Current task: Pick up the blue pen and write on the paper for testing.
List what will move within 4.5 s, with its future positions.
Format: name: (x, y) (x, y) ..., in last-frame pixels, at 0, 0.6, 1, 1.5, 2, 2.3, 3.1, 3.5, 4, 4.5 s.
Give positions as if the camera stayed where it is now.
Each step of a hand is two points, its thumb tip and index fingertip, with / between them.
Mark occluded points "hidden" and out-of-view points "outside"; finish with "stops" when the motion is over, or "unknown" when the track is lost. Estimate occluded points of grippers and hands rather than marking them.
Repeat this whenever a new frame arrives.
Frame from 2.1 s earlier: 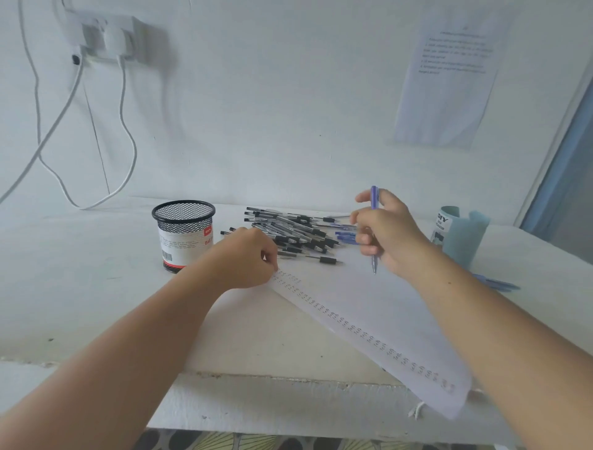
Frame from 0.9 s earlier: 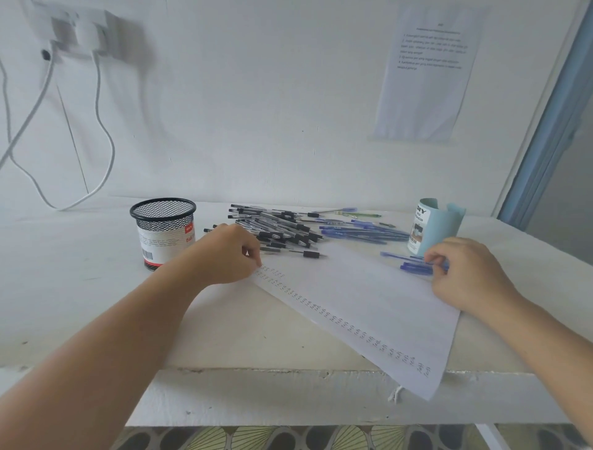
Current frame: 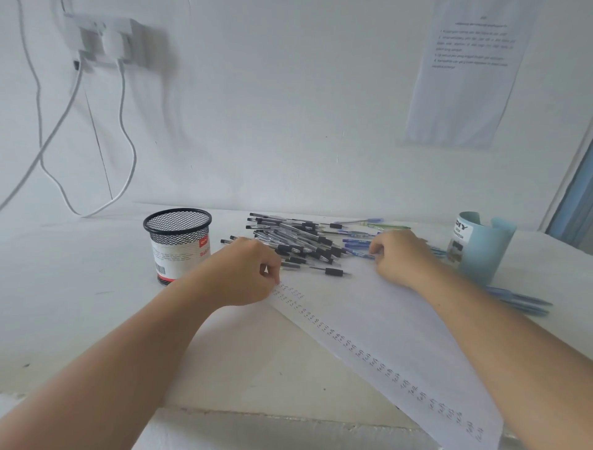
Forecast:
blue ballpoint pen: (378, 256) (370, 244) (361, 230) (333, 257) (333, 262) (335, 261) (342, 257) (380, 240) (435, 271) (475, 286)
left hand: (264, 273)/(277, 286) (263, 273)/(278, 285) (262, 274)/(280, 284) (262, 273)/(279, 283) (262, 273)/(279, 284) (262, 274)/(279, 284) (262, 274)/(280, 284) (263, 276)/(265, 285) stops
right hand: (385, 258)/(371, 258) (347, 216)/(389, 242) (344, 182)/(340, 236) (297, 277)/(318, 277) (299, 284)/(322, 283) (301, 284)/(323, 283) (308, 276)/(330, 275) (360, 211)/(347, 223) (430, 265)/(417, 271) (487, 292)/(458, 287)

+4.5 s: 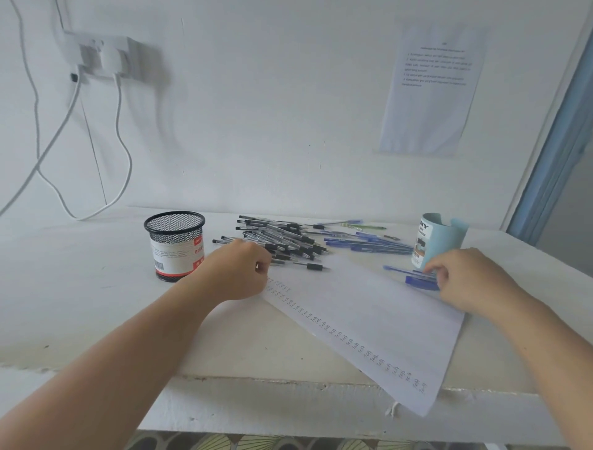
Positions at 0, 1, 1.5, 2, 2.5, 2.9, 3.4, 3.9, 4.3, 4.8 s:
blue ballpoint pen: hidden (365, 254) (356, 247) (344, 236) (315, 249) (315, 253) (316, 255) (316, 255) (316, 254) (329, 244)
right hand: (443, 281)/(420, 277) (370, 255)/(361, 255) (352, 191)/(353, 216) (338, 187)/(311, 235) (275, 268)/(290, 273) (287, 278)/(307, 274) (286, 279)/(307, 276) (288, 278)/(307, 275) (292, 276)/(310, 272) (324, 252)/(308, 239)

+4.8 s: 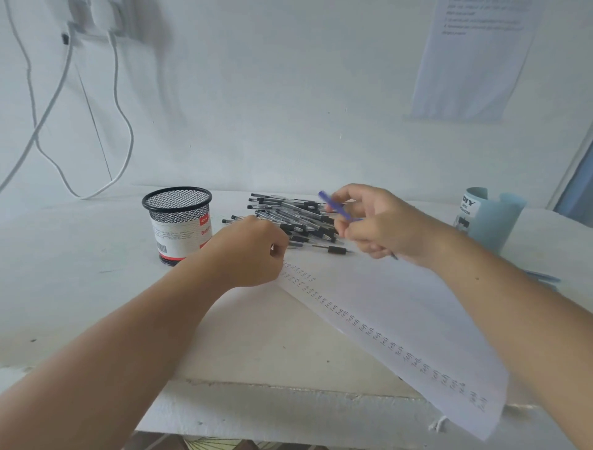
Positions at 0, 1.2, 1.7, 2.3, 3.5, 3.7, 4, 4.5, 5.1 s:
blue ballpoint pen: (357, 224) (492, 259) (510, 262) (493, 267) hidden hidden hidden hidden hidden
blue ballpoint pen: hidden hidden hidden hidden (379, 201) (387, 179) (386, 195) (352, 216) (352, 230)
right hand: (350, 233)/(331, 218) (500, 270)/(491, 268) (460, 243)/(527, 277) (474, 269)/(470, 271) (383, 206)/(380, 202) (380, 178)/(375, 174) (369, 145)/(382, 189) (342, 158)/(326, 231) (312, 243)/(321, 250)

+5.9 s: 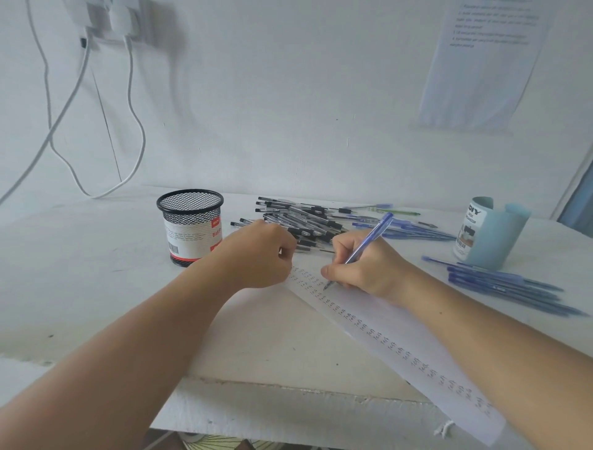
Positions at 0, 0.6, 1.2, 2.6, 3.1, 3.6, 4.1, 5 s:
blue ballpoint pen: (358, 251) (360, 250) (387, 230) (510, 296) hidden hidden hidden hidden
blue ballpoint pen: hidden hidden hidden hidden (403, 236) (398, 191) (384, 228) (363, 253)
right hand: (322, 271)/(348, 272) (325, 272)/(352, 270) (354, 230)/(366, 237) (512, 296)/(503, 298) (420, 243)/(401, 245) (400, 190)/(388, 184) (368, 164)/(380, 198) (328, 273)/(353, 269)

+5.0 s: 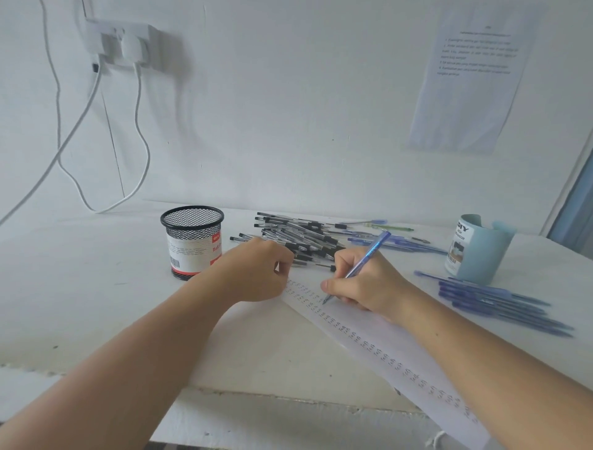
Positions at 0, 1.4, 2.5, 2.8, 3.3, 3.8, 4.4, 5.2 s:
blue ballpoint pen: (357, 267) (364, 263) (479, 266) (479, 287) hidden hidden hidden hidden
blue ballpoint pen: hidden hidden hidden hidden hidden (373, 243) (381, 225) (358, 258)
right hand: (324, 287)/(347, 283) (331, 277)/(354, 277) (478, 275)/(452, 260) (484, 293)/(467, 285) (468, 264)/(452, 263) (390, 249)/(371, 251) (374, 216)/(364, 207) (348, 214)/(332, 281)

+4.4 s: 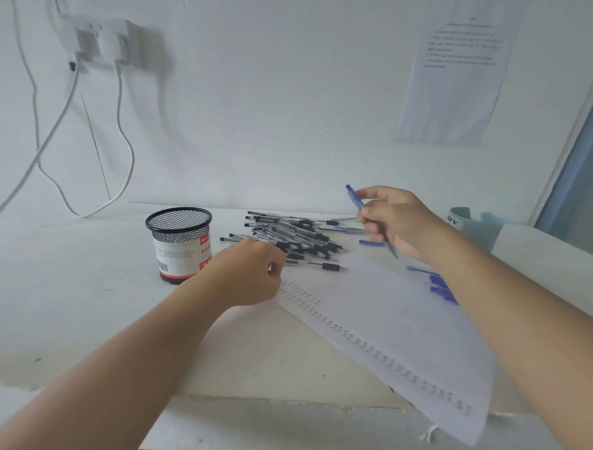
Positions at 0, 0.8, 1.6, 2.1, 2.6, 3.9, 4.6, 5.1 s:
blue ballpoint pen: (372, 221) (348, 255) (354, 265) (352, 267) (355, 267) (469, 258) hidden hidden
right hand: (364, 212)/(354, 204) (337, 212)/(323, 280) (315, 293)/(336, 292) (314, 295)/(340, 294) (317, 294)/(342, 291) (470, 263)/(467, 278) (469, 264)/(442, 258) (393, 248)/(382, 251)

